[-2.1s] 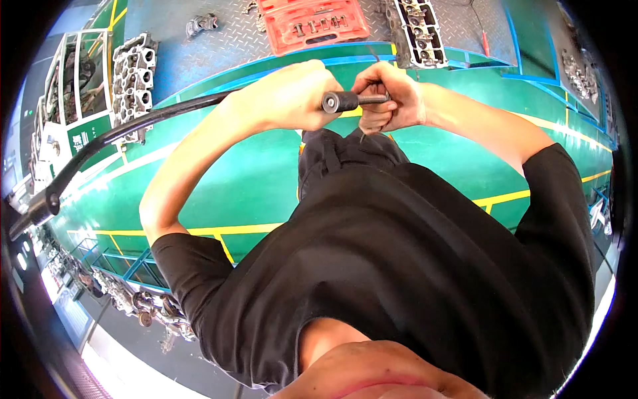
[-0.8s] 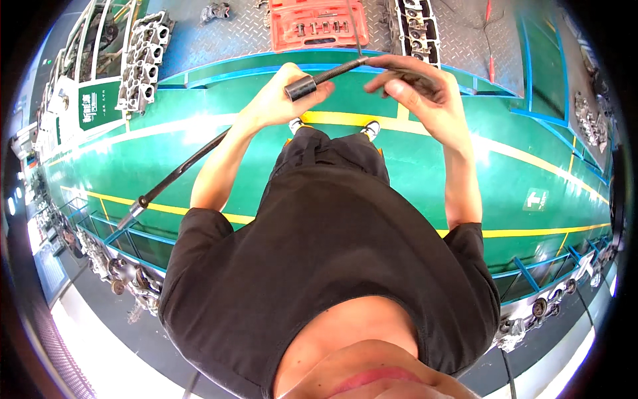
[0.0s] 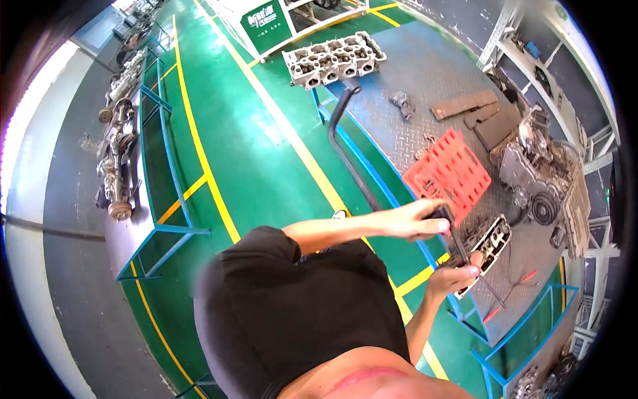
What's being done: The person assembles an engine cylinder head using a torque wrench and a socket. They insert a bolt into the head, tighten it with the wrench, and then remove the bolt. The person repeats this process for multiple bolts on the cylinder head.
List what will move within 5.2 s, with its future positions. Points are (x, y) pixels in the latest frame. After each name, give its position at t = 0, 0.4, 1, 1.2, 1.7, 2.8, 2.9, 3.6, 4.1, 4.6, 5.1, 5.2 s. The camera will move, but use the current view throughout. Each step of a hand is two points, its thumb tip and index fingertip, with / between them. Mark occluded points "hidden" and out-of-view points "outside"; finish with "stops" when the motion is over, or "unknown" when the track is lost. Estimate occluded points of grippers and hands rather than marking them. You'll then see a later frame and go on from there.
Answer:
black C-shaped valve spring compressor: (363, 188) (356, 172) (391, 150) (393, 156) (415, 162) (404, 140) (393, 135) (386, 160) (389, 165) (412, 188) (405, 178) (406, 175)
thin bent metal rod: (480, 277) (473, 284) (464, 262) (466, 250) (464, 268) (458, 238) (457, 237) (445, 276) (447, 245) (460, 270) (468, 274) (468, 270)
left hand: (448, 224)/(443, 232) (454, 245)/(448, 230) (462, 231)/(450, 217) (465, 234)/(456, 219) (464, 209)/(445, 217) (451, 231)/(452, 200) (449, 226)/(452, 200) (432, 239)/(438, 221) (433, 232)/(423, 222) (447, 225)/(431, 231) (449, 247)/(444, 232) (451, 245)/(447, 230)
right hand: (477, 267)/(459, 265) (474, 286)/(457, 264) (488, 256)/(457, 247) (491, 271)/(456, 253) (463, 245)/(460, 249) (488, 224)/(469, 246) (482, 218)/(468, 241) (457, 232)/(437, 254) (442, 251)/(444, 247) (453, 260)/(447, 260) (490, 276)/(458, 269) (493, 269)/(459, 268)

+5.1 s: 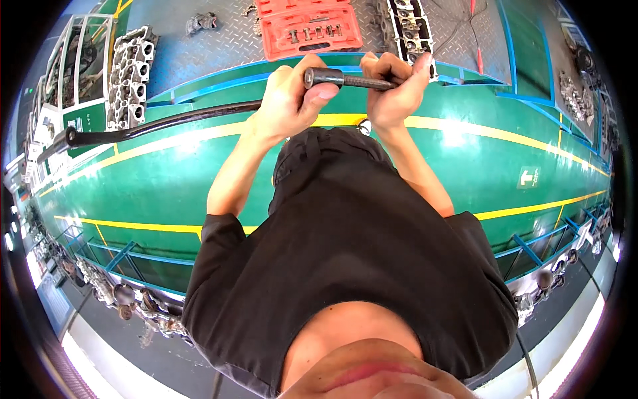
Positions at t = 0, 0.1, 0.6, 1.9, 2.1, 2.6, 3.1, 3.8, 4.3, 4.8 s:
black C-shaped valve spring compressor: (209, 113) (205, 112) (176, 99) (236, 95) (232, 102) (224, 109) (225, 135) (224, 103) (235, 122) (223, 118)
thin bent metal rod: (404, 80) (399, 76) (358, 69) (390, 109) (407, 95) (438, 147) (478, 138) (462, 151) (467, 125) (459, 127)
left hand: (339, 91)/(322, 79) (338, 88)/(319, 75) (321, 77)/(302, 53) (330, 62)/(325, 70) (355, 62)/(342, 58) (387, 90)/(366, 78) (419, 115)/(392, 76) (367, 57)/(358, 64) (357, 58)/(353, 75) (360, 61)/(350, 61)
right hand: (431, 58)/(388, 86) (426, 47)/(387, 83) (354, 22)/(371, 64) (387, 105)/(396, 78) (404, 102)/(427, 86) (419, 123)/(424, 90) (474, 119)/(454, 91) (435, 115)/(434, 97) (476, 159)/(436, 84) (458, 76)/(431, 81)

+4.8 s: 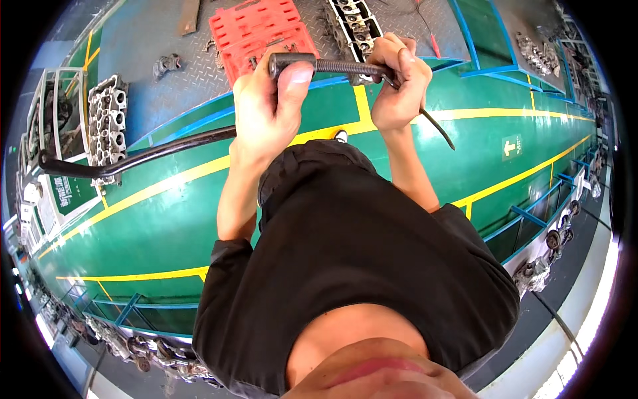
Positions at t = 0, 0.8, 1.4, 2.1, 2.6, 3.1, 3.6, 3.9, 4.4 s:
black C-shaped valve spring compressor: (194, 141) (156, 140) (192, 156) (228, 123) (240, 119) (234, 124) (242, 123) (242, 122) (230, 116)
thin bent metal rod: (414, 102) (334, 115) (368, 123) (360, 140) (384, 132) (347, 109) (374, 130) (412, 139) (399, 146)
left hand: (304, 64)/(298, 67) (308, 110)/(280, 94) (309, 137)/(292, 122) (290, 90)/(290, 112) (312, 84)/(312, 101) (335, 101)/(329, 109) (322, 98)/(323, 117) (328, 98)/(324, 115) (320, 106)/(313, 117)
right hand: (399, 54)/(378, 68) (312, 83)/(333, 97) (324, 96)/(347, 122) (370, 114)/(359, 100) (365, 126)/(368, 106) (364, 116)/(369, 121) (353, 124)/(366, 121) (411, 126)/(376, 120) (395, 133)/(374, 124)

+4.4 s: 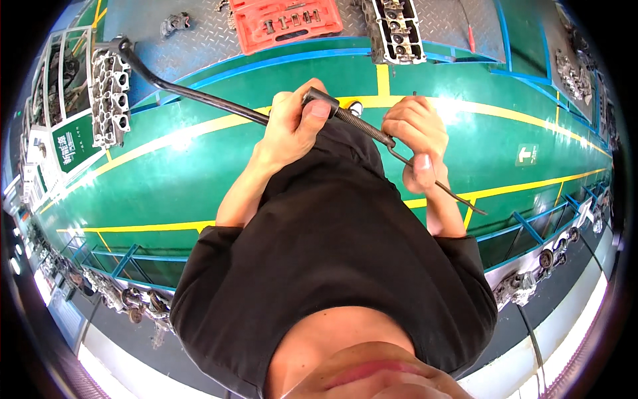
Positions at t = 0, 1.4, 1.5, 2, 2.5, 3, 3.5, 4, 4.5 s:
black C-shaped valve spring compressor: (225, 105) (165, 78) (160, 76) (187, 56) (316, 48) (420, 53) (490, 50) (465, 80) (422, 130)
thin bent metal rod: (414, 166) (362, 108) (352, 114) (352, 110) (441, 92) (490, 134) (509, 138) (519, 122) (506, 144)
left hand: (330, 106)/(323, 109) (314, 106)/(287, 76) (310, 115)/(285, 80) (299, 83)/(284, 68) (401, 72)/(375, 71) (466, 80)/(441, 85) (511, 116)/(508, 100) (503, 110)/(493, 94) (481, 143)/(468, 134)
right hand: (413, 156)/(391, 130) (344, 96)/(363, 120) (337, 101)/(360, 121) (322, 79)/(328, 109) (440, 100)/(432, 99) (492, 127)/(478, 125) (518, 119)/(511, 144) (531, 116)/(517, 118) (509, 152)/(505, 145)

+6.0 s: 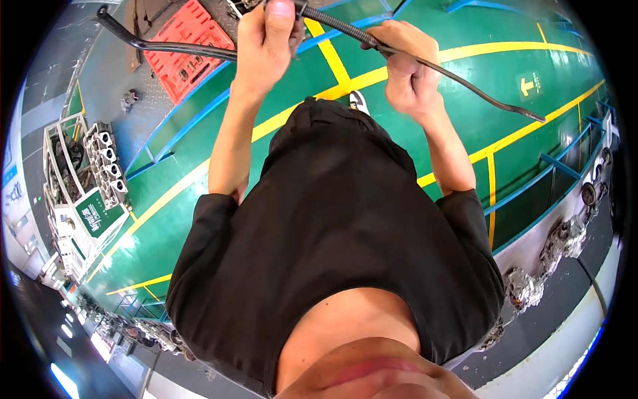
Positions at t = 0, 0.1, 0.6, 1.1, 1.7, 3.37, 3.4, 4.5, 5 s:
black C-shaped valve spring compressor: (204, 51) (210, 53) (207, 70) (173, 47) (191, 94) (184, 63) (182, 62) (177, 78) (176, 88)
thin bent metal rod: (424, 63) (426, 64) (376, 51) (325, 41) (336, 75) outside outside (379, 58) (374, 73)
left hand: (277, 3)/(291, 26) (277, 4)/(289, 31) (261, 21)/(283, 38) (277, 20)/(268, 18) (291, 63)/(277, 60) outside/(276, 4) outside/(273, 3) (243, 7)/(267, 29) (258, 12)/(267, 21)
right hand: (378, 47)/(371, 40) (385, 48)/(371, 39) (399, 31)/(366, 37) (333, 18)/(310, 44) (322, 56)/(315, 69) outside outside (356, 51)/outside (366, 120)/(347, 3)

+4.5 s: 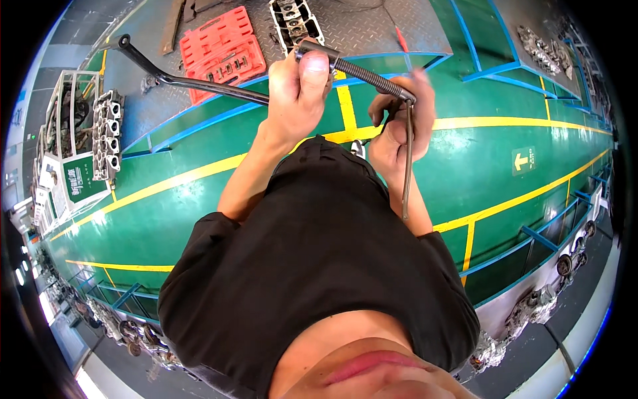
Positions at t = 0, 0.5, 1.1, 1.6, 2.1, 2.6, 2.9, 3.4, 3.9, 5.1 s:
black C-shaped valve spring compressor: (234, 92) (227, 99) (213, 101) (202, 56) (227, 94) (237, 95) (245, 99) (238, 84) (237, 80) (202, 46)
thin bent metal rod: (409, 135) (403, 147) (424, 97) (355, 149) (366, 145) (395, 121) (387, 93) (371, 109) (403, 143) (363, 92)
left hand: (316, 54)/(322, 77) (325, 63)/(324, 69) (351, 55)/(326, 49) (319, 107)/(305, 85) (310, 82)/(305, 84) (312, 78)/(306, 95) (328, 95)/(319, 109) (306, 74)/(307, 97) (303, 46)/(312, 83) (313, 75)/(299, 55)
right hand: (394, 126)/(396, 72) (391, 184)/(396, 79) (447, 103)/(388, 61) (341, 97)/(333, 148) (376, 117)/(356, 114) (408, 128)/(393, 111) (364, 94)/(370, 92) (338, 128)/(374, 125) (392, 123)/(383, 95) (344, 79)/(356, 103)

